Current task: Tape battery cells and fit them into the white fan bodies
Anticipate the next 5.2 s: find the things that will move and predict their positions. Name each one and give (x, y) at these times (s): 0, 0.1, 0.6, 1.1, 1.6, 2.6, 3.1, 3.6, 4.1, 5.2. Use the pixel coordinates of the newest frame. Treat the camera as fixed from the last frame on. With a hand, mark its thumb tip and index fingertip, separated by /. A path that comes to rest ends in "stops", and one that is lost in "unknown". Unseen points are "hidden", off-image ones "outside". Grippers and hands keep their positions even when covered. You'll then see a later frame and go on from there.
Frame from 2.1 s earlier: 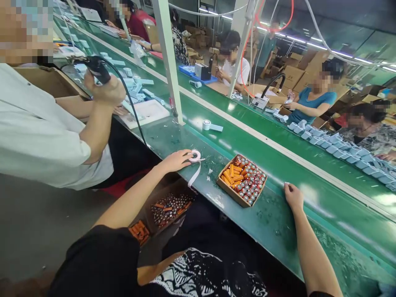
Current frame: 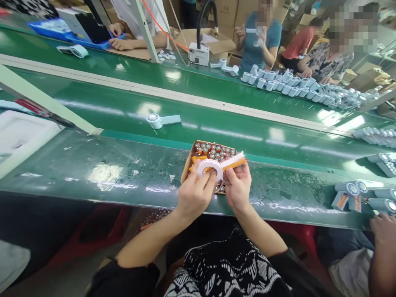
white tape roll: (209, 171) (218, 177) (147, 174) (147, 174) (147, 174) (147, 174) (157, 157) (165, 145) (171, 136) (183, 146)
white fan body: (161, 120) (161, 120) (161, 120) (219, 122) (231, 131) (282, 133) (287, 136) (291, 139) stops
orange battery cell: (235, 163) (240, 158) (287, 165) (265, 144) (246, 126) (288, 141) (292, 142) (296, 143) stops
left hand: (217, 181)/(220, 173) (222, 187)/(224, 180) (161, 142)/(161, 140) (204, 125)/(202, 118) (229, 131)/(226, 128) (206, 138)/(203, 132) unknown
right hand: (227, 165)/(237, 154) (244, 157)/(254, 148) (279, 169)/(291, 163) unknown

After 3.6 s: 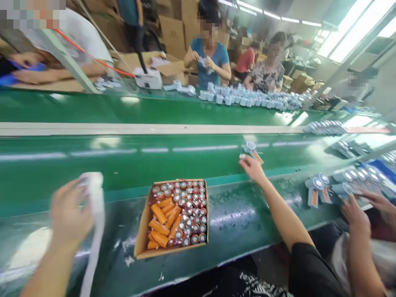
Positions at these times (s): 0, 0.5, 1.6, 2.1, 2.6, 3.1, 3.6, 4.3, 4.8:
white tape roll: (114, 193) (123, 176) (138, 187) (120, 190) (140, 189) (154, 199) (154, 204) (137, 195) (152, 217)
orange battery cell: hidden hidden hidden hidden hidden (149, 192) (142, 195) (140, 179) (189, 138)
right hand: (242, 155)/(243, 152) (225, 163)/(227, 157) (145, 204)/(157, 203) (135, 266)/(155, 247) (152, 219)/(156, 210) (147, 199)/(146, 193) (139, 200)/(142, 200) (132, 192)/(147, 159) (186, 146)/(200, 132)

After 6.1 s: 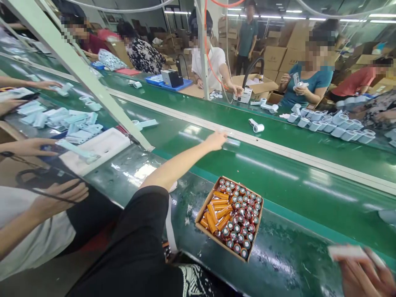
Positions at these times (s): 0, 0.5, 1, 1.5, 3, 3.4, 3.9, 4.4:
white tape roll: (172, 186) (172, 186) (172, 186) (172, 186) (192, 205) (175, 212) (191, 218) (193, 218)
white fan body: (228, 139) (258, 169) (265, 170) (265, 168) (309, 192) stops
orange battery cell: (350, 255) (279, 171) (270, 171) hidden (272, 193) stops
orange battery cell: hidden hidden hidden hidden hidden hidden (212, 210) (223, 208)
left hand: (226, 146)/(225, 141) (254, 172)/(254, 166) (259, 167)/(261, 168) (265, 165)/(270, 164) (188, 215)/(199, 210) (178, 219)/(189, 214) (190, 224)/(201, 222) (191, 230)/(200, 222)
right hand: (342, 254)/(356, 243) (271, 173)/(270, 167) (269, 172)/(271, 172) (265, 172)/(264, 170) (188, 241)/(199, 244) (188, 284)/(201, 280) (209, 213)/(209, 211) (222, 216)/(228, 205)

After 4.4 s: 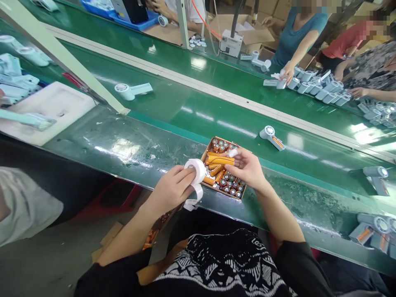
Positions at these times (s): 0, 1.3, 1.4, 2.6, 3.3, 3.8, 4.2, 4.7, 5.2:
white tape roll: (194, 172) (241, 176) (242, 174) (158, 154) stops
white fan body: (132, 90) (132, 90) (132, 90) (184, 91) (238, 123) (241, 127) (241, 128) (246, 130) (263, 145)
orange battery cell: (222, 160) (270, 166) (271, 165) (289, 179) (254, 121) (251, 125) hidden hidden hidden
left hand: (193, 182)/(200, 175) (243, 178)/(240, 177) (250, 185)/(245, 180) (191, 103)/(189, 95) (234, 128)/(231, 125) (240, 129)/(237, 126) (244, 125)/(240, 122) (248, 126)/(246, 122) (232, 128)/(234, 121)
right hand: (222, 165)/(226, 158) (250, 170)/(257, 163) (250, 167)/(259, 160) (288, 181)/(293, 176) (250, 126)/(250, 120) (249, 130)/(245, 128) (241, 134)/(239, 129) (244, 137)/(246, 135) (259, 149)/(255, 151)

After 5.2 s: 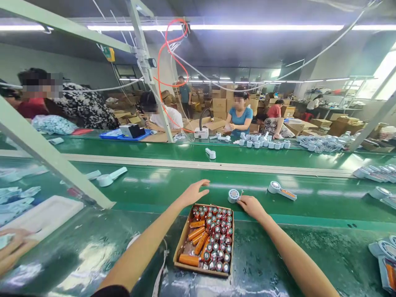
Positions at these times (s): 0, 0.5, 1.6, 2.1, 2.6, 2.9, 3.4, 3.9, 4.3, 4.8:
white tape roll: (134, 243) (137, 244) (130, 245) (166, 252) (192, 246) (197, 238) (191, 243) (140, 248) stops
white fan body: (236, 197) (250, 186) (271, 190) stops
white fan body: (110, 177) (110, 177) (110, 177) (110, 177) (110, 177) (110, 177) (110, 177) (110, 177) (151, 170) (174, 168)
orange battery cell: hidden (256, 190) (281, 195) stops
orange battery cell: hidden hidden (189, 250) (189, 230) (200, 225) (217, 222) (271, 194) (290, 226) (287, 228) (286, 229)
left hand: (207, 190)/(209, 183) (132, 262)/(137, 253) (138, 255)/(142, 245) (158, 271)/(172, 258) (194, 268)/(197, 248) (200, 256)/(203, 238) (188, 254)/(196, 242) (136, 197)/(131, 193) (137, 177)/(130, 178) (164, 180)/(164, 177)
right hand: (238, 202)/(237, 205) (253, 191)/(253, 194) (182, 270)/(184, 268) (189, 238)/(186, 235) (198, 231)/(199, 226) (213, 220)/(217, 212) (269, 201)/(270, 190) (282, 229)/(301, 227) (283, 227)/(294, 226) (283, 228)/(291, 226)

